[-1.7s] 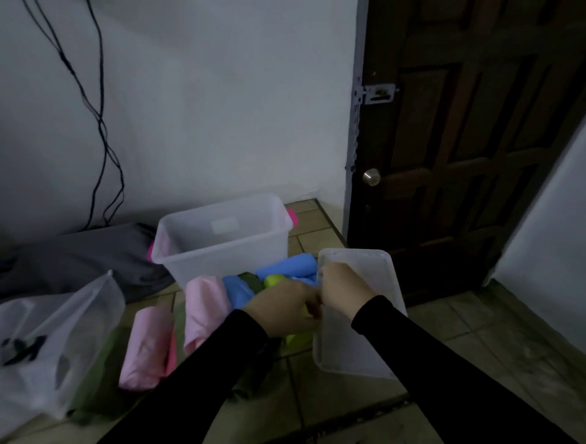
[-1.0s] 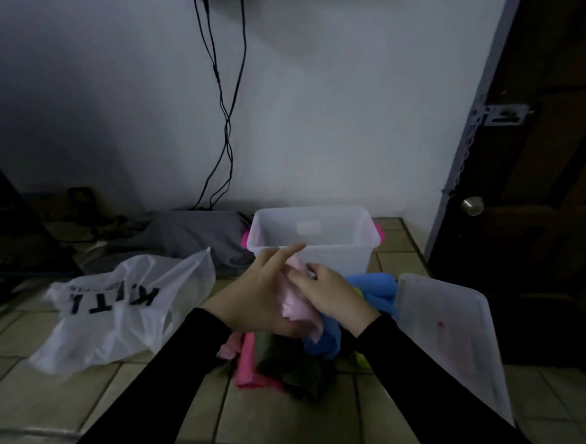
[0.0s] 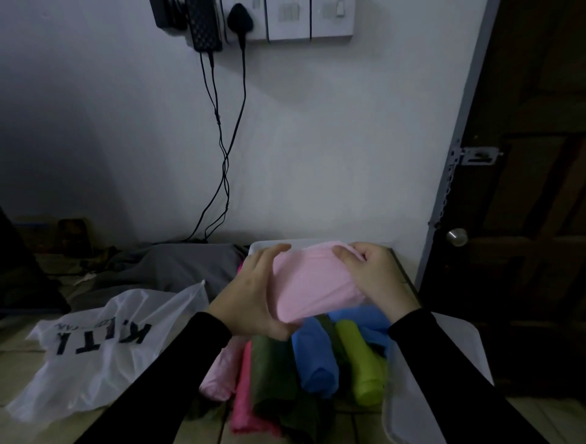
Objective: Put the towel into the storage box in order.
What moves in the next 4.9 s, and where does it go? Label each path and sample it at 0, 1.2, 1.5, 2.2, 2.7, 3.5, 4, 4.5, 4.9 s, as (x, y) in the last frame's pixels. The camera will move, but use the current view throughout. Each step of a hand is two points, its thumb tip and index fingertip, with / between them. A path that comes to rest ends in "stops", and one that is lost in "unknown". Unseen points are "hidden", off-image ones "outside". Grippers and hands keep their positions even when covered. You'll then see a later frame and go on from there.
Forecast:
light pink rolled towel: (313, 282) (310, 260) (326, 273) (307, 274) (293, 266) hidden hidden hidden (265, 280)
left hand: (300, 330)/(291, 246) (328, 291)/(319, 223) (342, 317)/(330, 236) (309, 268)/(301, 247) (289, 253)/(298, 264) (276, 276)/(272, 273) (274, 275)/(269, 271) (284, 269)/(273, 271) (233, 364)/(251, 307)
right hand: (335, 247)/(349, 269) (304, 223)/(285, 247) (310, 252)/(313, 271) (304, 248)/(295, 261) (303, 236)/(305, 239) (346, 276)/(359, 255) (347, 271)/(361, 253) (343, 270)/(360, 254) (259, 302)/(261, 302)

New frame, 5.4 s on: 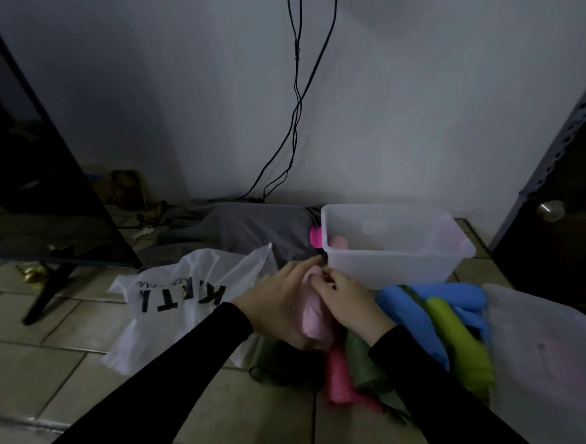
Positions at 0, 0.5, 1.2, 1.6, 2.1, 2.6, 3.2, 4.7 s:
light pink rolled towel: (313, 309) (319, 267) (322, 240) (322, 234) (322, 226) (338, 223) (374, 224) hidden
left hand: (322, 346)/(324, 256) (299, 315)/(317, 222) (308, 284)/(311, 204) (323, 255)/(326, 182) (335, 263)/(333, 176) (354, 237)/(339, 185) (375, 224)/(380, 218) (376, 256)/(371, 253)
right hand: (310, 274)/(314, 281) (336, 221)/(354, 250) (357, 206)/(365, 205) (298, 210)/(298, 199) (329, 189)/(315, 212) (343, 190)/(321, 203) (367, 202)/(366, 206) (434, 245)/(443, 230)

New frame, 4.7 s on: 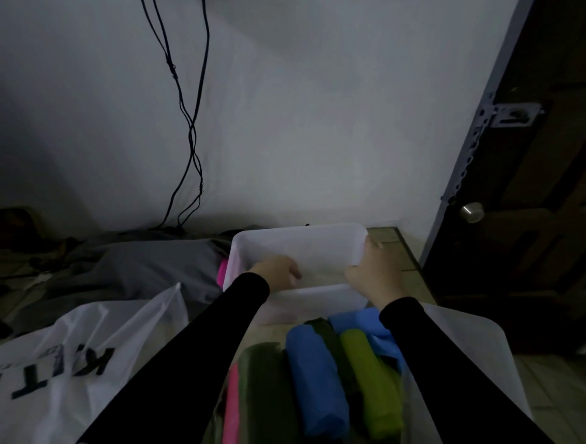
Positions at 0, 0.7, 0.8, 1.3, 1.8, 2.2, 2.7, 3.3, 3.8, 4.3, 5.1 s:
dark green rolled towel: (266, 394) (266, 394) (266, 394) (266, 394) (265, 400) (249, 359) (256, 325) (266, 280) (268, 279) (245, 231) (268, 263)
left hand: (294, 285)/(293, 280) (293, 276)/(284, 275) (295, 276)/(286, 271) (252, 336)/(261, 315) outside/(254, 338) (256, 421)/(245, 306) (260, 393)/(230, 255) (243, 352)/(227, 237) (255, 344)/(248, 248) (254, 288)/(238, 216) (279, 308)/(279, 196)
right hand: (350, 269)/(360, 250) (348, 266)/(352, 252) (350, 265)/(357, 248) (244, 350)/(245, 324) (244, 369)/(258, 372) (221, 349)/(242, 338) (268, 290)/(255, 291) (301, 222)/(297, 242) (305, 238)/(297, 248) (211, 241)/(221, 208) (272, 212)/(246, 243)

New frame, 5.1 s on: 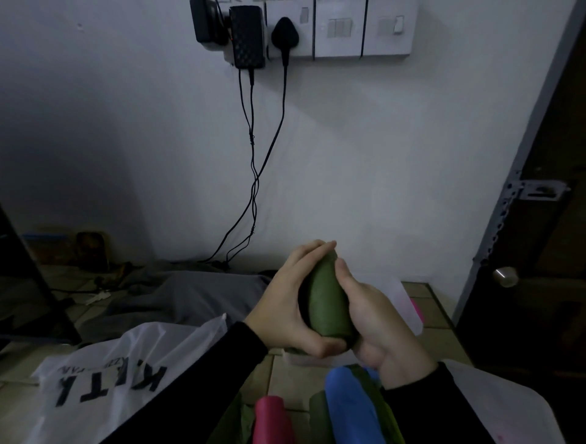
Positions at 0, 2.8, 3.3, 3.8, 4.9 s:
dark green rolled towel: (328, 300) (379, 316) (379, 317) (382, 316) (374, 322)
dark green rolled towel: (236, 423) hidden hidden hidden outside
left hand: (342, 339)/(341, 245) (381, 316)/(371, 316) (377, 330)/(365, 327) (380, 320)/(370, 320) outside/(242, 381)
right hand: (335, 258)/(311, 281) (402, 304)/(392, 295) (403, 304)/(400, 292) (404, 301)/(396, 286) (231, 407)/(234, 406)

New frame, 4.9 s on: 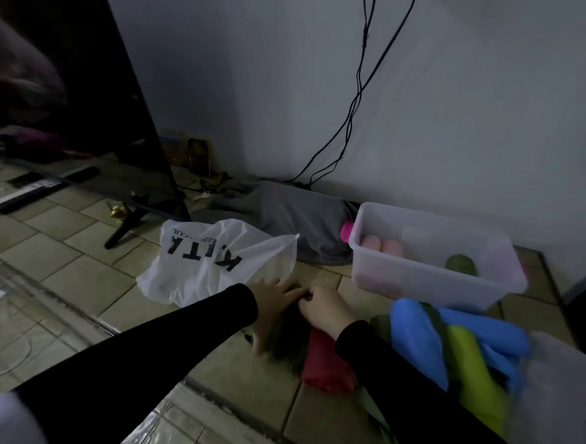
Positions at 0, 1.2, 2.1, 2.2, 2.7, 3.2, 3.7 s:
dark green rolled towel: (288, 331) (375, 234) (389, 213) (376, 211) (391, 199) (418, 200) (424, 213)
left hand: (263, 355)/(312, 284) (342, 281)/(359, 194) (367, 258)/(370, 170) (368, 256)/(366, 174) (408, 251)/(424, 153) (451, 232)/(425, 147) (434, 261)/(447, 151)
right hand: (301, 300)/(302, 301) (402, 191)/(395, 204) (441, 177)/(462, 169) (409, 174)/(429, 151) (404, 165)/(388, 189) (429, 164)/(395, 185) (410, 186)/(409, 195)

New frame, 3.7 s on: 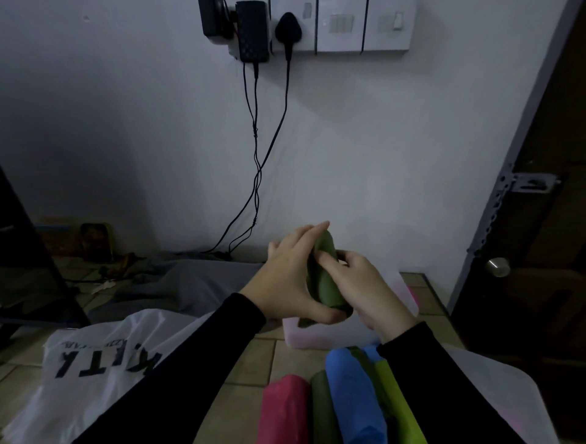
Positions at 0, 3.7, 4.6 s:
dark green rolled towel: (328, 273) (359, 301) (357, 305)
coral red rolled towel: (285, 410) (285, 410) (285, 440)
left hand: (343, 316)/(333, 221) (364, 301)/(348, 300) outside/(304, 368)
right hand: (312, 252)/(315, 258) (398, 289)/(394, 284) (297, 377)/(305, 379)

